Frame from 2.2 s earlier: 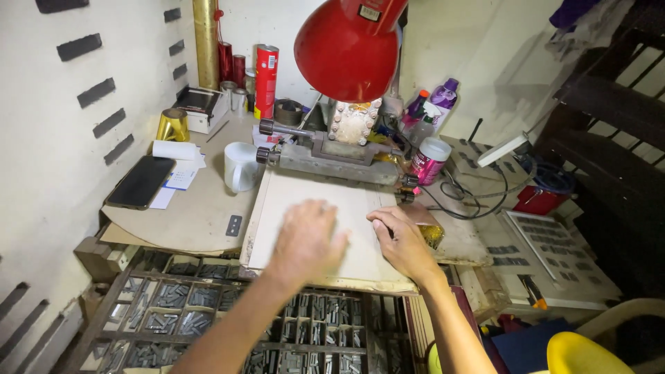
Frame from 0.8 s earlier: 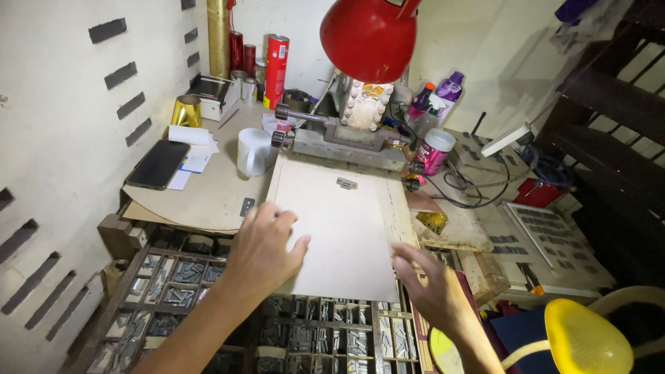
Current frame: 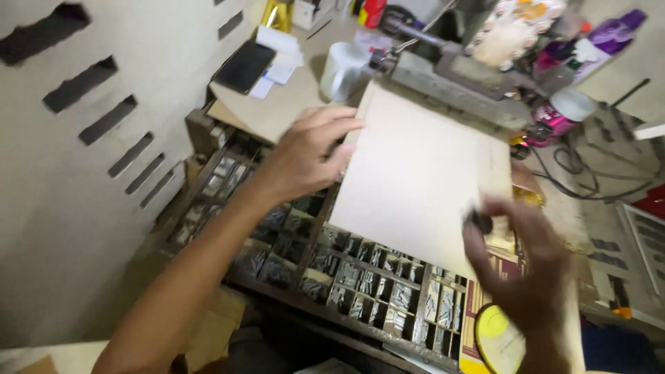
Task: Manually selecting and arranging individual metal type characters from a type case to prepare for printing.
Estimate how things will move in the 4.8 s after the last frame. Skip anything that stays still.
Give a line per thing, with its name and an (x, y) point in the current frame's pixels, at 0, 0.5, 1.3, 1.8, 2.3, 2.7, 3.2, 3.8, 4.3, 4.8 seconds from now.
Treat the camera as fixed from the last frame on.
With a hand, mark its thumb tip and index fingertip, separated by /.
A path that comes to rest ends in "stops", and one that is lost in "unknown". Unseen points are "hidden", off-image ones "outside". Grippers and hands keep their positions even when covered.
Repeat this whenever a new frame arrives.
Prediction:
cream cardboard sheet: (414, 179) (414, 179) (414, 179) (414, 179) (414, 164) (417, 159) (409, 155) (426, 156) stops
small block of metal spacers: (479, 221) (328, 335) hidden hidden hidden hidden hidden hidden hidden hidden
yellow gooseneck desk lamp: (501, 341) (501, 341) (501, 341) (501, 341) (501, 341) (501, 341) (501, 341) outside (634, 353) (622, 344)
left hand: (346, 151)/(363, 128) (225, 264)/(231, 253) (289, 350)/(301, 344) (371, 314)/(381, 291) (384, 225)/(409, 209) (397, 216)/(409, 202) (394, 208)/(401, 200) (467, 373)/(479, 365) outside/(523, 336) outside/(520, 334)
right hand: (460, 231)/(470, 203) (351, 322)/(332, 312) (343, 345)/(340, 330) (439, 340)/(427, 324) (437, 323)/(426, 314) (414, 345)/(405, 334) (420, 364)/(418, 341) outside outside/(615, 331) outside

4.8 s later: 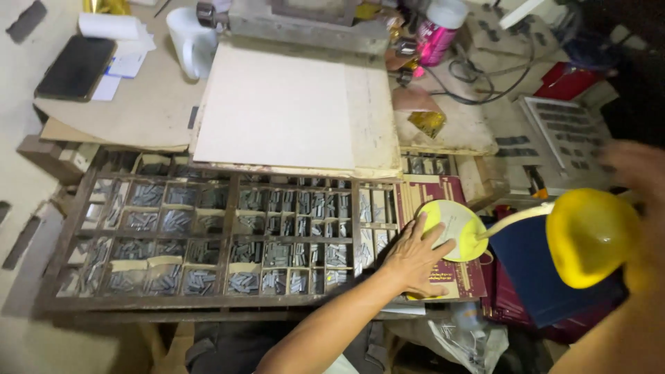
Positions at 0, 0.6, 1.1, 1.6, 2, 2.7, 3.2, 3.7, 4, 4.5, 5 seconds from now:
yellow gooseneck desk lamp: (516, 217) (534, 201) (543, 203) stops
printed white title page: hidden hidden hidden hidden hidden (459, 315) (426, 219) stops
left hand: (445, 293)/(455, 241) (452, 302)/(459, 242) (378, 203)/(374, 195) (330, 116)/(330, 81) (337, 147)/(328, 119) (212, 262)/(210, 246) (205, 260)/(204, 250) (200, 263)/(199, 251) (213, 272)/(211, 255) (237, 309)/(236, 289) (237, 307)/(240, 287)
right hand: (618, 206)/(598, 199) (648, 141)/(627, 161) (643, 267)/(613, 260) (428, 309)/(436, 307) (416, 314)/(423, 321) (540, 348)/(526, 343) (456, 269)/(455, 262) (394, 297)/(387, 297) (353, 258)/(351, 273) (329, 256)/(324, 254) (292, 220)/(294, 210)

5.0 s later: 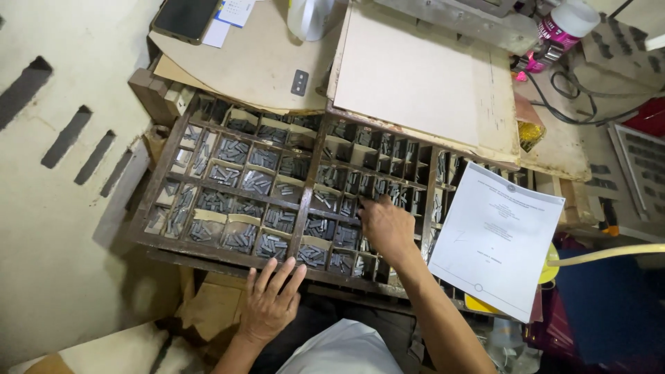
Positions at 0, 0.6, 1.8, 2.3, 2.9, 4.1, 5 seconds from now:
row of metal type characters: (362, 205) (355, 263) (301, 294) (313, 290) (312, 283) (352, 273) (290, 299)
left hand: (294, 285)/(304, 268) (330, 293)/(330, 272) (302, 303)/(304, 287) (314, 300)/(309, 284) (301, 297)/(310, 281) (350, 285)/(352, 269) (284, 307)/(292, 296)
right hand: (359, 211)/(360, 200) (368, 268)/(355, 263) (322, 257)/(320, 259) (326, 288)/(317, 276) (360, 250)/(354, 235) (380, 267)/(373, 262) (284, 247)/(291, 257)

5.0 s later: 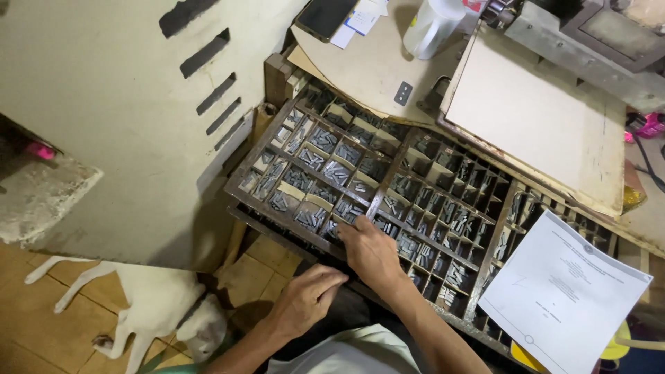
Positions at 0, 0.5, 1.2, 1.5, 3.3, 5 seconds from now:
left hand: (337, 285)/(348, 277) (345, 285)/(353, 277) (336, 278)/(336, 255) (345, 285)/(351, 270) outside outside
right hand: (349, 232)/(352, 244) (348, 233)/(343, 239) (355, 243)/(349, 241) (388, 271)/(378, 265) (370, 255)/(365, 248) (358, 249)/(355, 243)

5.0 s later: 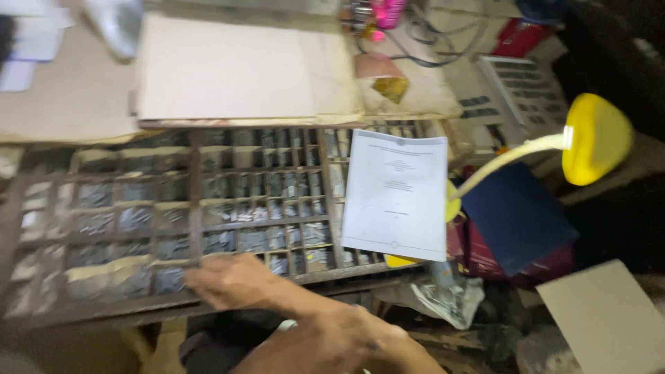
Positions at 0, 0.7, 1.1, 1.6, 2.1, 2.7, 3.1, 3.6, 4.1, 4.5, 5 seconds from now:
row of metal type characters: hidden (209, 321) (175, 328) (155, 323) (165, 322) (169, 309) (205, 311) (204, 316) (214, 319) (225, 326) (233, 316)
left hand: (349, 342)/(373, 325) (204, 328)/(213, 311) (172, 335)/(177, 321) (150, 334)/(156, 314) (162, 332)/(169, 314) (173, 319)/(172, 305) (212, 317)/(200, 306) (210, 322)/(200, 309) (215, 327)/(203, 314) (222, 334)/(211, 318) (232, 324)/(222, 306)
right hand: (197, 285)/(193, 280) (225, 255)/(225, 247) (128, 217)/(145, 220) (138, 217)/(149, 220) (151, 227)/(143, 223) (211, 274)/(204, 276) (234, 299)/(229, 286) (244, 299)/(233, 292) (234, 311)/(229, 311) (238, 317)/(231, 322) (244, 311)/(238, 319)

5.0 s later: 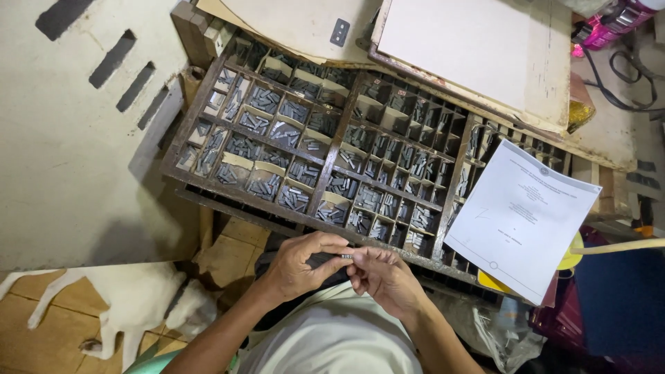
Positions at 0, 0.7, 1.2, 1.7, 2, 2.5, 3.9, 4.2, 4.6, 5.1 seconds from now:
row of metal type characters: (347, 256) (318, 229) (298, 232) (309, 237) (318, 237) (362, 237) (382, 255) (368, 249) (375, 253) (380, 258)
left hand: (347, 262)/(345, 243) (312, 238)/(316, 219) (294, 235)/(298, 229) (305, 242)/(312, 235) (315, 243)/(320, 235) (363, 246)/(369, 224) (386, 263)/(397, 243) (368, 255)/(376, 240) (373, 260)/(380, 244) (372, 264)/(381, 251)
right hand: (355, 256)/(347, 260) (325, 229)/(314, 230) (406, 214)/(407, 208) (412, 178)/(412, 186) (422, 182)/(422, 180) (424, 227)/(416, 217) (389, 255)/(380, 250) (385, 258)/(376, 251) (384, 262)/(377, 255) (383, 265)/(374, 258)

